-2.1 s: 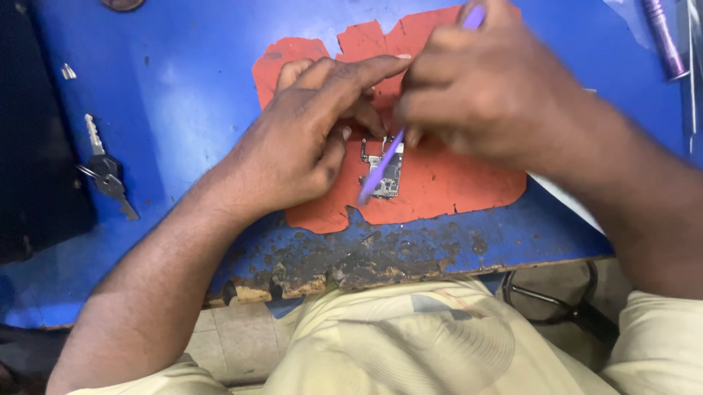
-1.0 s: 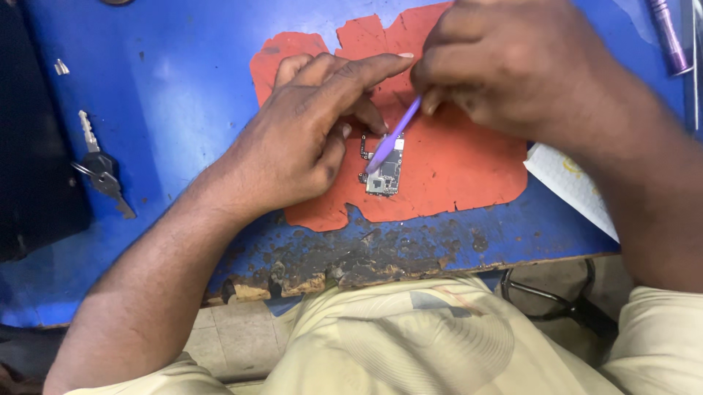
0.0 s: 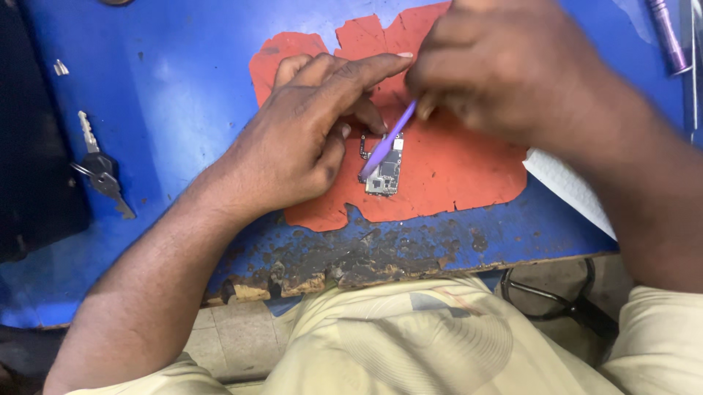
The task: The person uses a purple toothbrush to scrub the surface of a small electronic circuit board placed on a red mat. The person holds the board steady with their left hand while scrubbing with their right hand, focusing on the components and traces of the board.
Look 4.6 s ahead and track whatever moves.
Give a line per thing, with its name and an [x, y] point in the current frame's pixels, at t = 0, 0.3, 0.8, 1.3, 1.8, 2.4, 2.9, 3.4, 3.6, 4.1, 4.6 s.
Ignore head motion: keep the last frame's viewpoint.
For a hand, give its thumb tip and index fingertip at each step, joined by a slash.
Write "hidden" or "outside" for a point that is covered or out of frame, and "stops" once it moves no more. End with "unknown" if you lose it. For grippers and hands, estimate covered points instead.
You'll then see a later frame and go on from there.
purple toothbrush: [418, 97] [423, 88] [411, 113] [415, 101] [423, 89] [415, 105] [415, 110] [426, 79] [410, 123] [425, 86] [422, 102]
right hand: [429, 107]/[425, 97] [432, 105]/[423, 91] [426, 121]/[417, 115] [431, 110]/[423, 104] [445, 103]/[428, 91] [435, 120]/[427, 115] [432, 115]/[424, 111] [442, 99]/[427, 88] [434, 127]/[418, 119] [439, 97]/[427, 83] [442, 118]/[431, 113]

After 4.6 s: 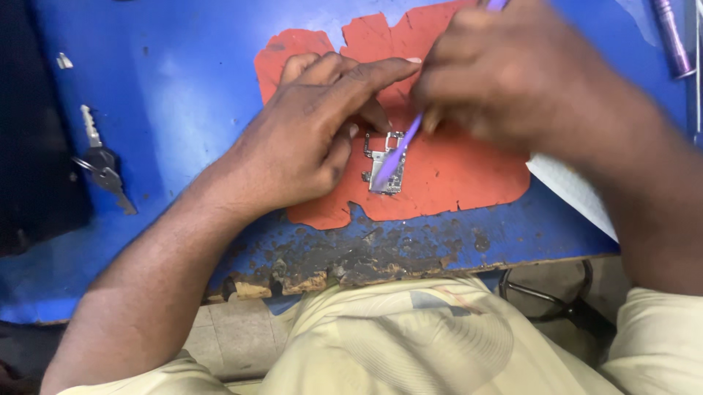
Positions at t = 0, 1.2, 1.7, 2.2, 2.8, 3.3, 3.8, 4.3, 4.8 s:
purple toothbrush: [428, 102] [418, 121] [433, 85] [416, 122] [418, 115] [428, 91] [419, 125] [440, 83] [421, 120]
left hand: [338, 132]/[408, 63] [338, 130]/[400, 72] [340, 121]/[389, 72] [341, 121]/[394, 68] [344, 123]/[393, 75] [337, 121]/[398, 74] [364, 139]/[379, 127] stops
right hand: [448, 118]/[437, 113] [450, 121]/[435, 117] [435, 97]/[433, 91] [439, 129]/[426, 122] [448, 124]/[431, 115] [441, 105]/[432, 96] [446, 130]/[431, 114] [447, 96]/[435, 84] [439, 130]/[424, 120]

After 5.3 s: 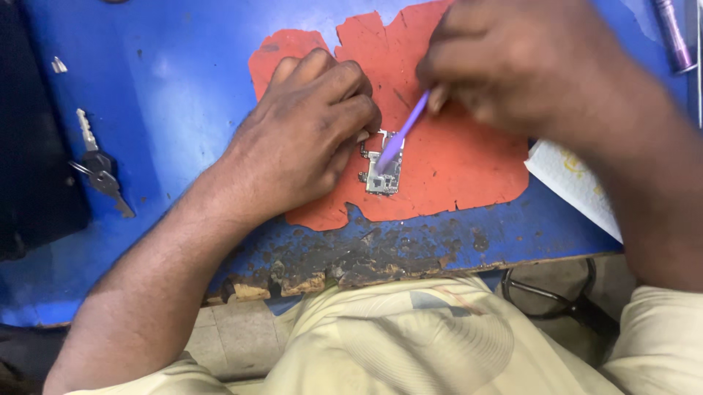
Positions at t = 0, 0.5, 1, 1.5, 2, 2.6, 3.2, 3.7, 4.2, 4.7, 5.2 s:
purple toothbrush: [431, 86] [423, 101] [429, 96] [427, 97] [436, 88] [449, 76] [432, 103] [440, 84] [423, 111] [434, 81] [423, 113]
right hand: [441, 103]/[431, 84] [440, 120]/[428, 107] [444, 102]/[429, 91] [451, 111]/[431, 96] [455, 96]/[439, 85] [467, 84]/[446, 68] [449, 116]/[437, 98] [452, 97]/[440, 80] [443, 122]/[425, 113] [444, 98]/[433, 81] [448, 123]/[423, 116]

